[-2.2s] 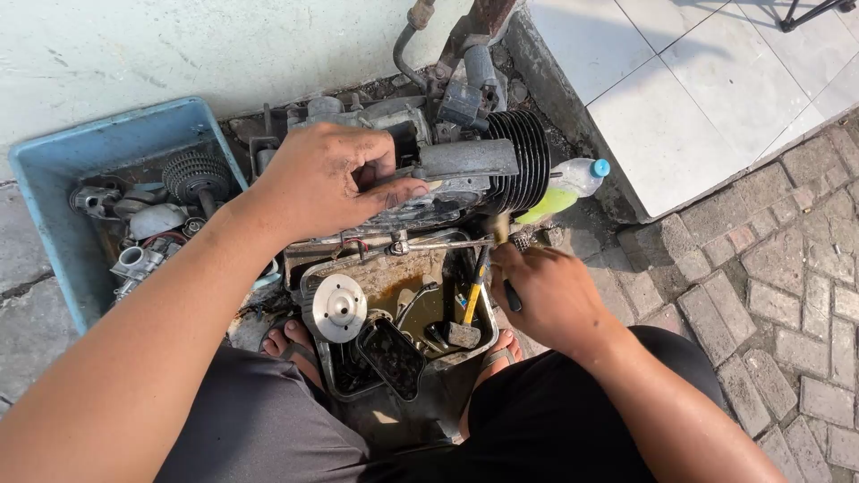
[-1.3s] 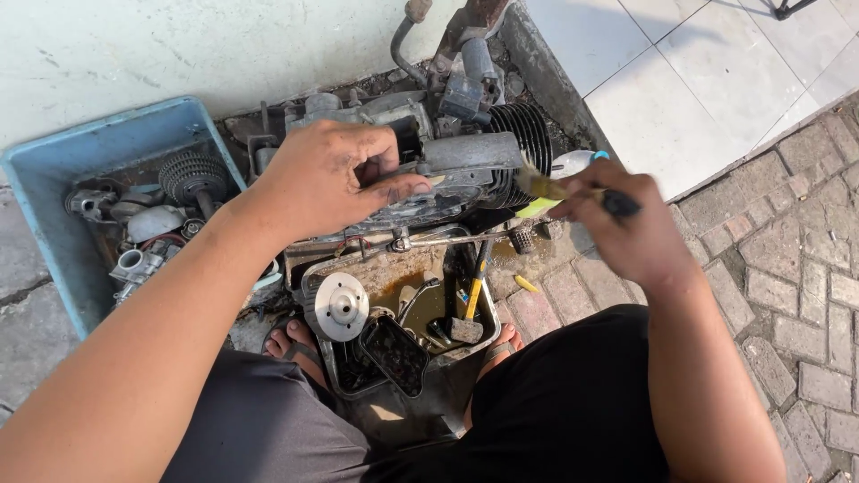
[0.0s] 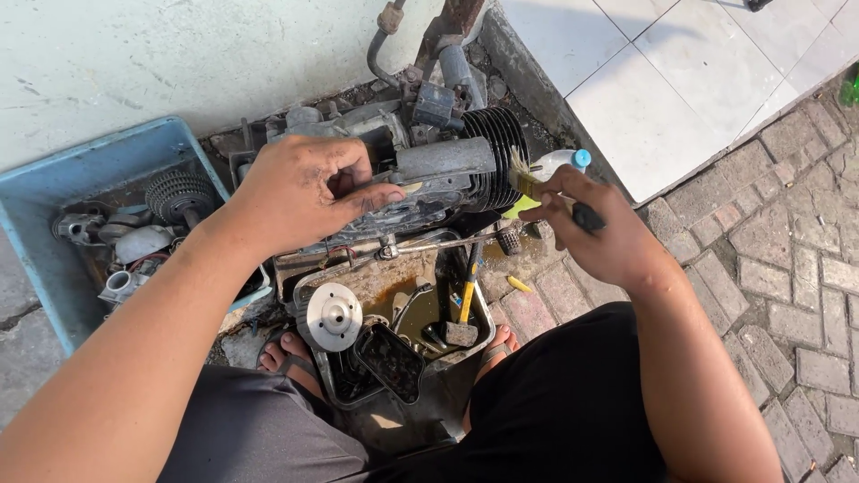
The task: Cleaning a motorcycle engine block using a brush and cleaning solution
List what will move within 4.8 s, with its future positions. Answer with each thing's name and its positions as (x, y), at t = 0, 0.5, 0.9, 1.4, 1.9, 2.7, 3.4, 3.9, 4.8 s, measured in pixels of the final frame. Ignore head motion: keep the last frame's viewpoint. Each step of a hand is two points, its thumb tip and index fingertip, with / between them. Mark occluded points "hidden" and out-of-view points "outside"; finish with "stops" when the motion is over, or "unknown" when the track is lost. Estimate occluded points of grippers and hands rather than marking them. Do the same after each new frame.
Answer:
wooden paintbrush with black handle tip: (553, 199) (559, 203) (558, 223) (513, 268) (490, 228) (507, 251) (470, 250) (480, 248) (543, 216)
left hand: (395, 196)/(348, 197) (395, 196)/(351, 198) (396, 193)/(357, 197) (419, 188)/(387, 188) (418, 182)/(390, 186) (413, 183)/(386, 188) (417, 182)/(386, 191) (411, 185)/(382, 192) (410, 185)/(382, 192)
right hand: (543, 203)/(531, 201) (553, 204)/(531, 178) (538, 249)/(541, 245) (517, 273)/(521, 271) (495, 250)/(491, 247) (514, 257)/(508, 262) (472, 264)/(469, 268) (475, 243)/(469, 256) (559, 232)/(553, 232)

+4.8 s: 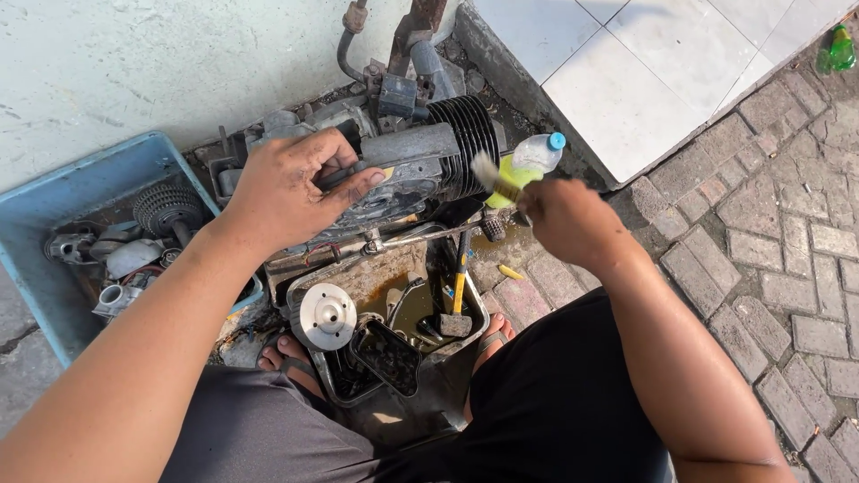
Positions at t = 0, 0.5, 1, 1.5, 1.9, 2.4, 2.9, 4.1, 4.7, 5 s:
wooden paintbrush with black handle tip: (514, 193) (525, 198) (542, 156) (514, 233) (506, 223) (544, 117) (490, 139) (511, 168) (516, 157) (521, 174)
right hand: (529, 207)/(526, 208) (535, 204)/(535, 206) (544, 171)/(551, 171) (530, 237)/(530, 247) (523, 228)/(516, 227) (535, 142)/(512, 102) (479, 137)/(466, 132) (494, 163)/(490, 170) (504, 159)/(501, 173) (505, 177)/(504, 186)

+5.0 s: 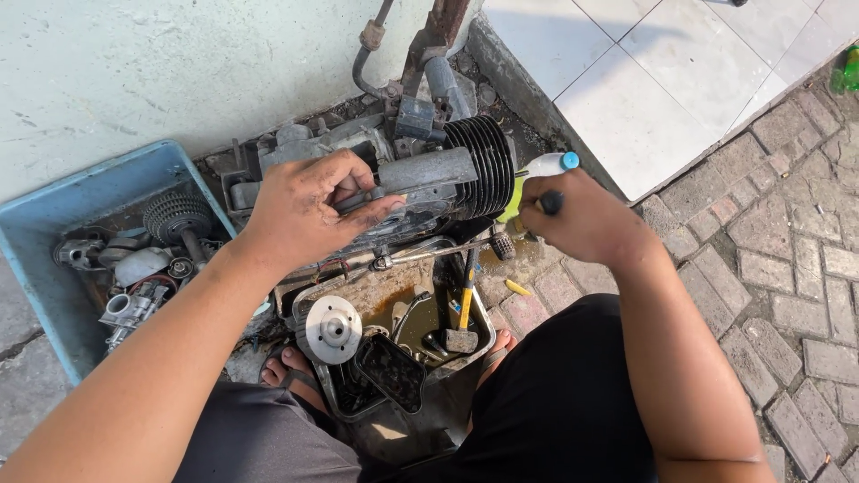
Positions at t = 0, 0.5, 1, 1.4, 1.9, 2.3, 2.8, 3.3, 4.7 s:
wooden paintbrush with black handle tip: (540, 203) (559, 161) (545, 176) (546, 202) (556, 187) (555, 187) (505, 238) (473, 258) (434, 276)
right hand: (523, 205)/(521, 213) (554, 156)/(540, 166) (540, 169)/(528, 177) (528, 210)/(522, 212) (547, 180)/(537, 192) (545, 179)/(535, 189) (494, 243)/(484, 231) (464, 252)/(467, 242) (454, 268)/(446, 259)

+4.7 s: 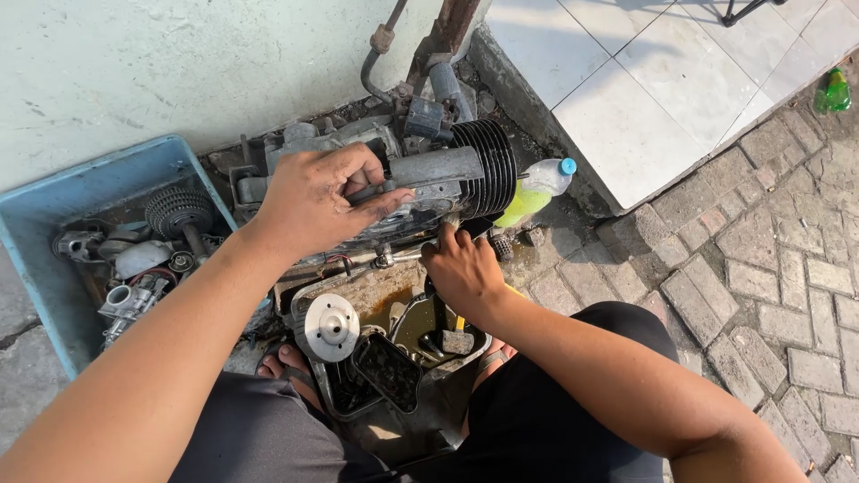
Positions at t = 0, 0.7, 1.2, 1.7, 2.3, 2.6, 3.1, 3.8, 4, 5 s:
wooden paintbrush with black handle tip: (435, 272) (438, 312) (470, 316) (517, 323) (421, 337) (541, 124) (518, 134) (504, 122) (517, 137) (539, 121)
left hand: (403, 192)/(374, 184) (409, 194)/(377, 184) (404, 184)/(370, 174) (394, 184)/(358, 172) (401, 196)/(367, 186) (404, 200)/(377, 192) (401, 192)/(376, 183) stops
right hand: (454, 265)/(447, 257) (444, 315)/(464, 305) unknown

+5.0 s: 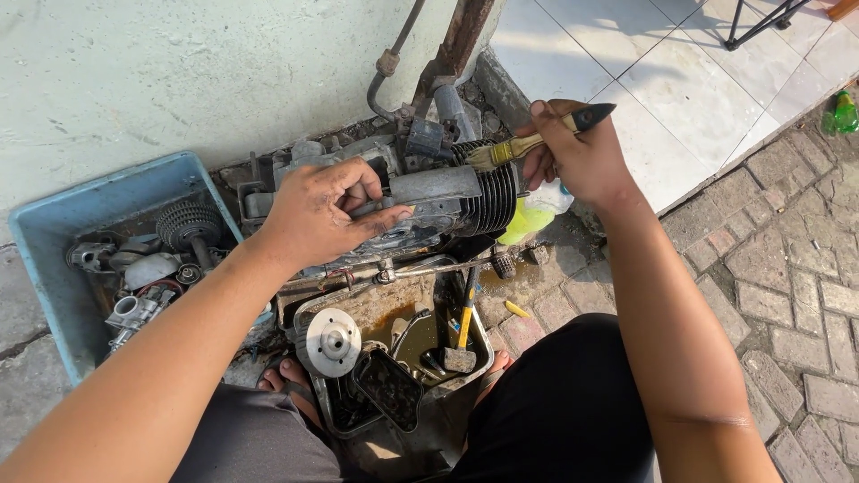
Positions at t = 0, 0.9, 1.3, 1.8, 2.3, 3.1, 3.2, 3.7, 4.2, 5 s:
wooden paintbrush with black handle tip: (537, 140) (525, 161) (542, 146) (528, 150) (527, 151) (527, 136) (525, 132) (541, 125) (532, 133) (524, 126)
right hand: (537, 109)/(520, 140) (524, 138)/(519, 166) (517, 132)/(516, 159) (525, 127)/(524, 149) (524, 124)/(514, 153) (523, 130)/(522, 128) (521, 127)/(519, 132) (538, 116)/(529, 123) (533, 122)/(527, 131) (528, 111)/(515, 123)

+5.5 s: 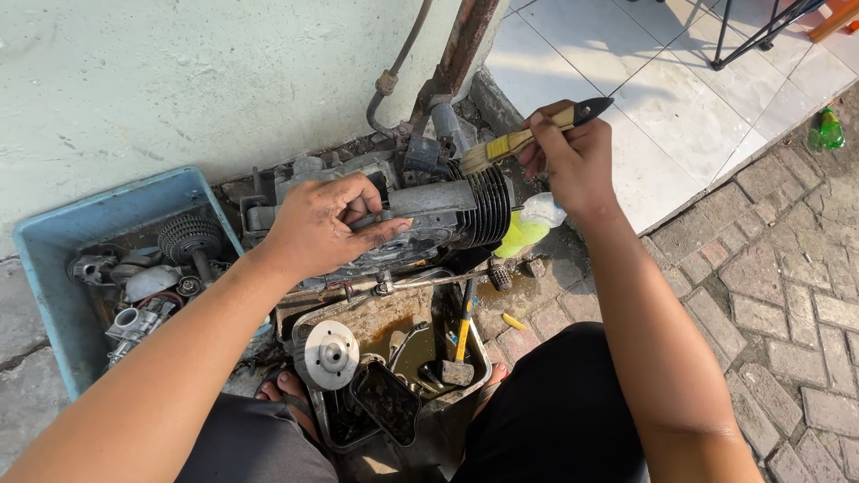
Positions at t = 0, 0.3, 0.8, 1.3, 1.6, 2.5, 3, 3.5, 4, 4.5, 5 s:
wooden paintbrush with black handle tip: (533, 134) (520, 139) (538, 143) (539, 149) (525, 174) (520, 183) (506, 218) (433, 175) (313, 163) (373, 231) (430, 246)
plastic bottle of yellow-green liquid with blue cap: (530, 224) (530, 224) (530, 224) (530, 224) (530, 224) (530, 224) (530, 224) (531, 223) (542, 211) (659, 148) (527, 264)
left hand: (398, 220)/(375, 210) (398, 219)/(374, 210) (396, 220)/(373, 211) (396, 220)/(375, 211) (397, 220)/(374, 210) (398, 221)/(374, 211) (466, 243)/(459, 219) (421, 213)/(407, 183) (332, 213)/(313, 194) (402, 294)/(392, 216) (511, 377)/(436, 274)
right hand: (531, 124)/(518, 133) (515, 133)/(506, 143) (532, 131)/(525, 141) (527, 147)/(525, 159) (520, 171)/(516, 175) (519, 172)/(510, 175) (500, 247)/(491, 208) (549, 196)/(565, 191) (576, 172)/(594, 177) (807, 118)/(810, 57) (602, 142)/(624, 175)

